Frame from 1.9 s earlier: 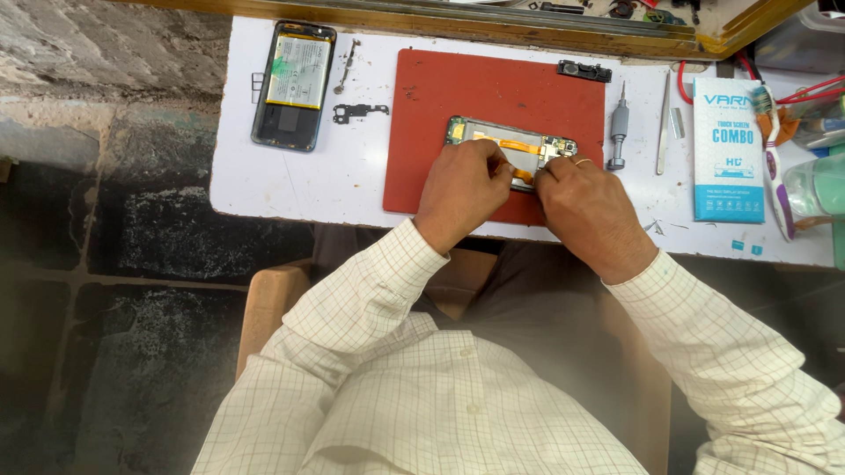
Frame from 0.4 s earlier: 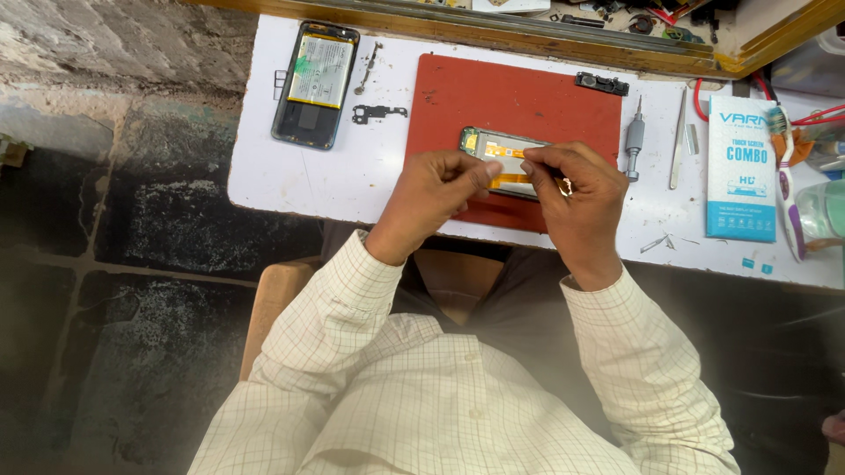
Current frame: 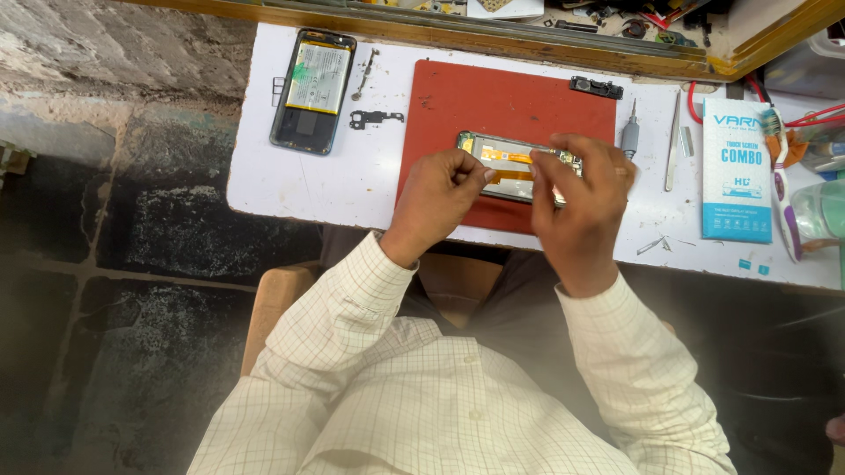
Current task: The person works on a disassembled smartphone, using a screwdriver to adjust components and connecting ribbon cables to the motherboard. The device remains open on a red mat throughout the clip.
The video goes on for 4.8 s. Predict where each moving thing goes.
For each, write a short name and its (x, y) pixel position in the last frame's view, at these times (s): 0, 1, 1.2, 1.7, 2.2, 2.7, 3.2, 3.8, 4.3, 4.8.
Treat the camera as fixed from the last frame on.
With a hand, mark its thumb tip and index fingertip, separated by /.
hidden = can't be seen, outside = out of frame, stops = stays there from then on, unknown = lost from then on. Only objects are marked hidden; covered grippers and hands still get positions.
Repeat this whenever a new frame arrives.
left hand: (490, 172)/(480, 184) (483, 178)/(479, 182) (476, 175)/(477, 184) (446, 189)/(449, 177) (456, 196)/(457, 171) (457, 201)/(457, 172) (459, 203)/(463, 176) (453, 210)/(469, 182) (465, 215)/(466, 185) (462, 213)/(467, 183)
right hand: (535, 164)/(533, 154) (515, 187)/(515, 169) (500, 190)/(502, 172) (495, 179)/(495, 168) (495, 182)/(494, 171) (495, 184)/(494, 175) (494, 185)/(492, 179) stops

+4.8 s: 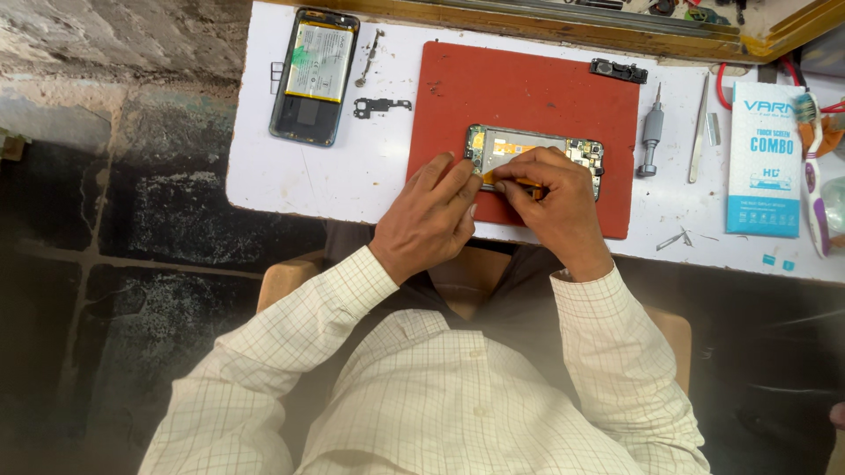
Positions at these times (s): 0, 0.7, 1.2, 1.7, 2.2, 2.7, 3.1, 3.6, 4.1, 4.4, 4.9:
left hand: (469, 207)/(474, 176) (449, 197)/(465, 167) (445, 199)/(463, 168) (454, 207)/(472, 171) (463, 207)/(474, 176) (460, 211)/(474, 177) (461, 207)/(474, 175) (445, 198)/(459, 169) (445, 201)/(458, 174) (452, 206)/(470, 170) (464, 205)/(474, 177)

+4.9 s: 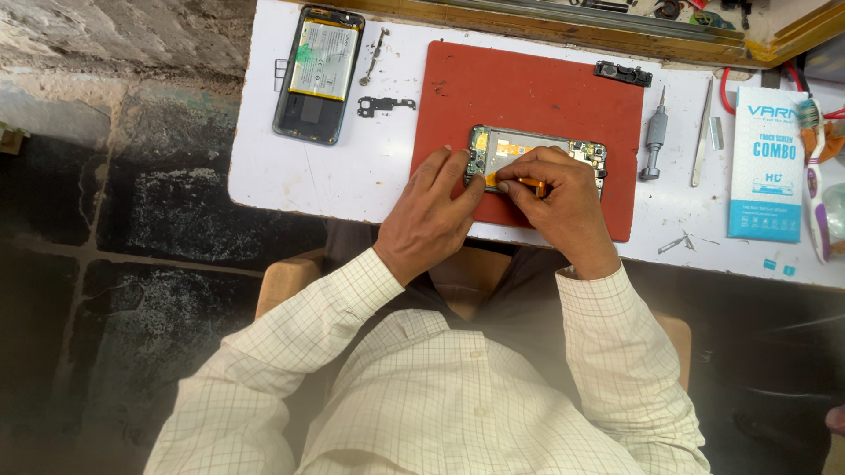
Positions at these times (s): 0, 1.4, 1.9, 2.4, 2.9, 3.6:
orange ribbon cable: (522, 182) (529, 181) (525, 180) (524, 181) (524, 181) (494, 212)
left hand: (466, 205)/(477, 177) (443, 199)/(458, 166) (448, 200)/(468, 169) (460, 199)/(478, 176) (460, 201)/(477, 171) (477, 186)/(477, 179)
right hand: (503, 186)/(502, 175) (510, 183)/(509, 172) (505, 185)/(504, 174) (504, 185)/(503, 174) (504, 186)/(503, 174) (526, 229)/(528, 194)

